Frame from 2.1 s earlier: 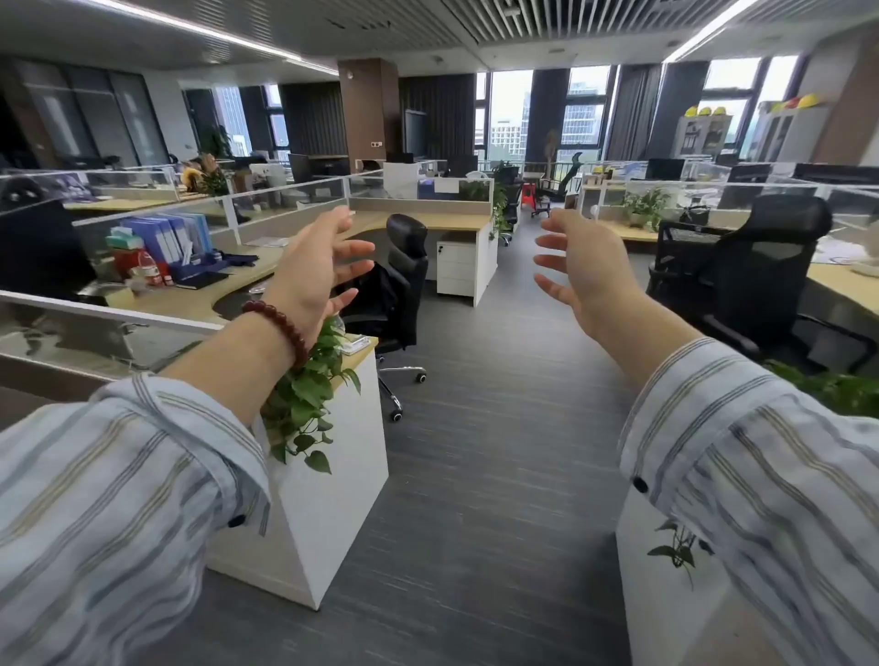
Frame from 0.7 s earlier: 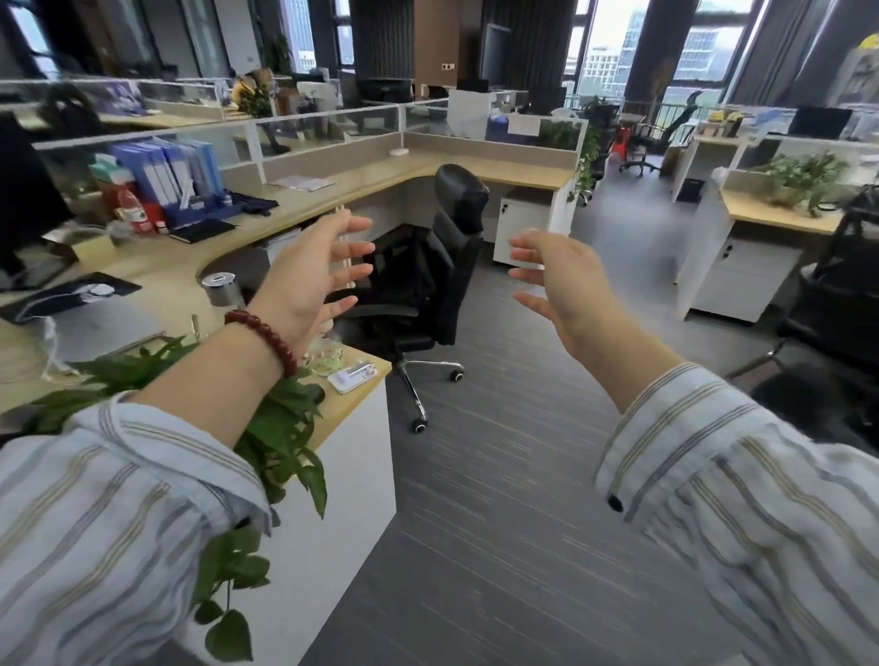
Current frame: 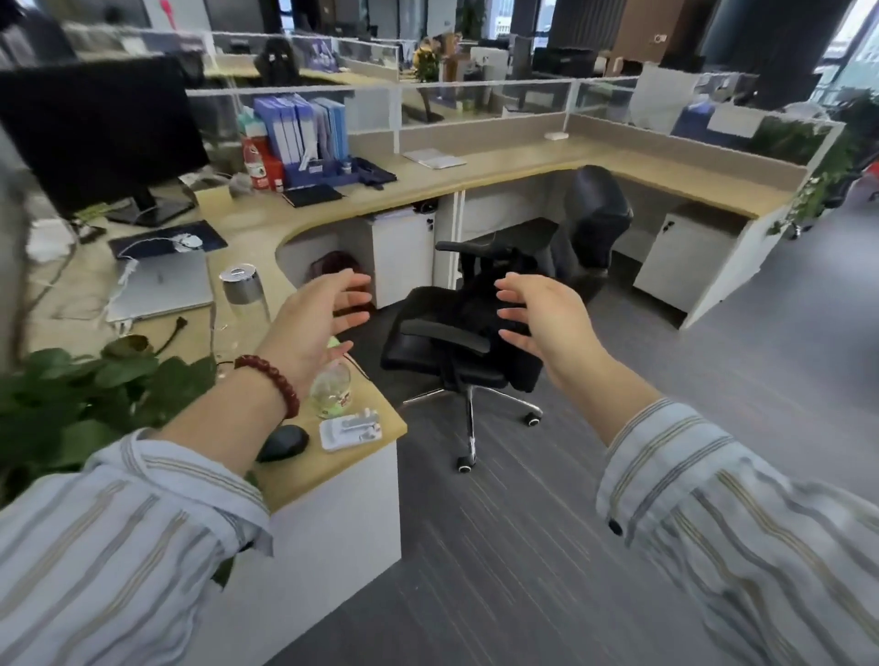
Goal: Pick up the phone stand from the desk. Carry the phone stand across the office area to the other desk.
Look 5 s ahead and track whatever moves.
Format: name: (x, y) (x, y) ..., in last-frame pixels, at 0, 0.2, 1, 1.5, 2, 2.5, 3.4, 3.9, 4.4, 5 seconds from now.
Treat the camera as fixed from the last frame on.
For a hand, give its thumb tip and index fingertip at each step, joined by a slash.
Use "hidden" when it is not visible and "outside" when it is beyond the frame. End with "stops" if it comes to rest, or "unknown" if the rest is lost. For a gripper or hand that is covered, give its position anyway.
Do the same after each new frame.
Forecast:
white folding phone stand: (350, 430) (350, 430) (350, 430) (349, 432) (353, 426) (406, 330) (807, 220) outside outside outside
left hand: (353, 272)/(376, 279) (353, 301)/(363, 305) (329, 386)/(335, 388) (324, 418)/(328, 426) (330, 413)/(320, 424) (403, 324)/(403, 328) (802, 196)/(806, 203) outside outside outside
right hand: (503, 278)/(496, 282) (467, 290)/(461, 294) (365, 361)/(364, 364) (355, 443)/(353, 411) (377, 420)/(357, 406) (427, 337)/(410, 314) (823, 215)/(832, 204) outside outside outside

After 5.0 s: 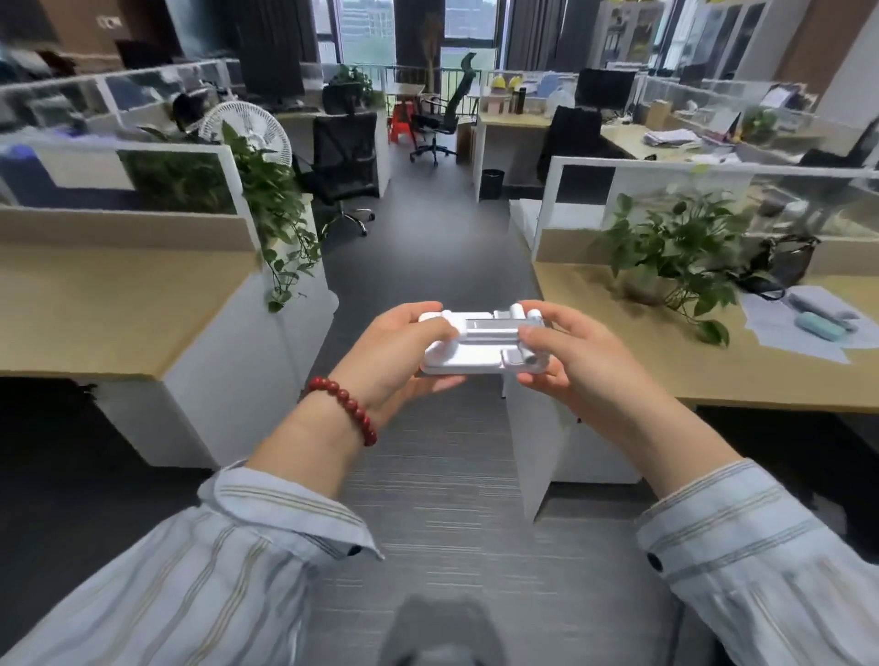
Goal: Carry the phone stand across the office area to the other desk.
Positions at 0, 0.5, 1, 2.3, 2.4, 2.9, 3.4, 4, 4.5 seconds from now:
white folding phone stand: (482, 342) (433, 187) (426, 141) (370, 84) (371, 79) (379, 73) (394, 65) (377, 60) (349, 59)
left hand: (458, 332)/(455, 309) (419, 179)/(417, 173) (428, 148)/(417, 135) (371, 88)/(365, 81) (372, 84)/(366, 76) (379, 76)/(378, 72) (394, 65)/(393, 65) (378, 63)/(371, 63) (351, 62)/(344, 62)
right hand: (517, 330)/(509, 308) (450, 180)/(445, 171) (433, 137)/(432, 131) (374, 85)/(373, 82) (375, 80)/(374, 78) (383, 72)/(382, 70) (397, 65)/(396, 63) (379, 61)/(377, 59) (350, 60)/(348, 58)

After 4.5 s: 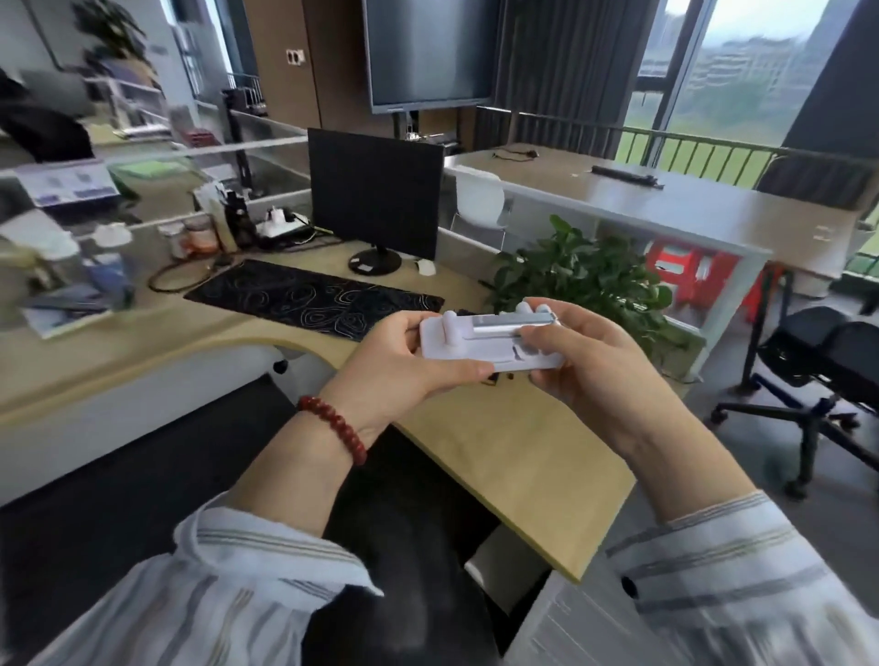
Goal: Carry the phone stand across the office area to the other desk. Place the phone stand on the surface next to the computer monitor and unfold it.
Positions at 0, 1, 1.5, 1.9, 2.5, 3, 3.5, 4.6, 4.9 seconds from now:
white folding phone stand: (490, 341) (328, 187) (361, 186) (402, 189) (436, 248) (435, 281) (433, 288) stops
left hand: (498, 376)/(460, 325) (326, 195)/(315, 182) (348, 194)/(351, 182) (389, 198)/(395, 188) (427, 255)/(427, 245) (426, 289)/(433, 278) (426, 292)/(434, 287) (424, 296)/(433, 271) (423, 298)/(434, 273)
right hand: (515, 333)/(510, 306) (339, 181)/(338, 176) (373, 181)/(378, 177) (418, 183)/(415, 180) (450, 239)/(449, 239) (445, 269)/(445, 271) (445, 278)/(443, 280) (425, 287)/(434, 274) (427, 290)/(437, 280)

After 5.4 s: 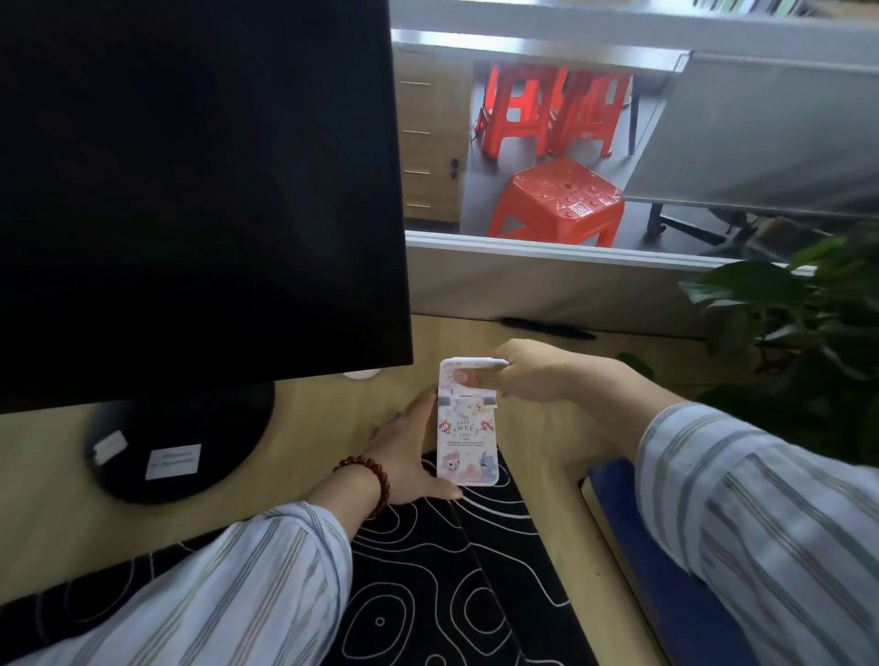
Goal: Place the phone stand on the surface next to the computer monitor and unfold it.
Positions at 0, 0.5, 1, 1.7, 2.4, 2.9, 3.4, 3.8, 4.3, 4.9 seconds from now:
white folding phone stand: (467, 423) (471, 415) (472, 414) (471, 411) (475, 412) (475, 407) (473, 413) (473, 409) (472, 408) (475, 414)
left hand: (463, 490)/(446, 385) (480, 483)/(446, 391) (484, 479)/(443, 390) (487, 484)/(446, 390) (488, 479)/(460, 386) (489, 476)/(455, 384) (488, 479)/(460, 384) (484, 480)/(452, 386) (483, 477)/(457, 386) (470, 497)/(450, 392)
right hand: (446, 374)/(498, 399) (446, 361)/(464, 393) (458, 359)/(463, 382) (477, 420)/(467, 389) (469, 406)/(470, 401) (471, 385)/(473, 398) (470, 400)/(470, 395) (478, 334)/(482, 383) (460, 404)/(463, 370) (502, 488)/(486, 373)

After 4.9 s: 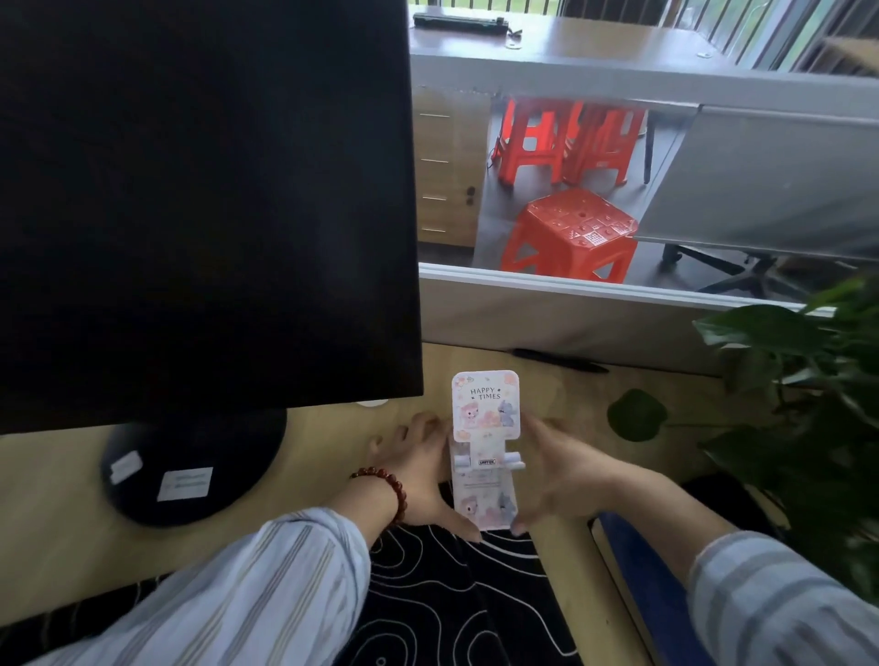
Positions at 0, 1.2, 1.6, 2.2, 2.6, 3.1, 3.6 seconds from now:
left hand: (478, 535)/(461, 424) (469, 519)/(456, 418) (482, 522)/(456, 425) (491, 523)/(456, 431) (484, 530)/(462, 417) (488, 529)/(469, 414) (489, 524)/(459, 395)
right hand: (510, 528)/(497, 407) (493, 518)/(472, 416) (504, 517)/(478, 421) (514, 515)/(482, 424) (505, 521)/(485, 424) (504, 523)/(482, 425) (510, 514)/(502, 398)

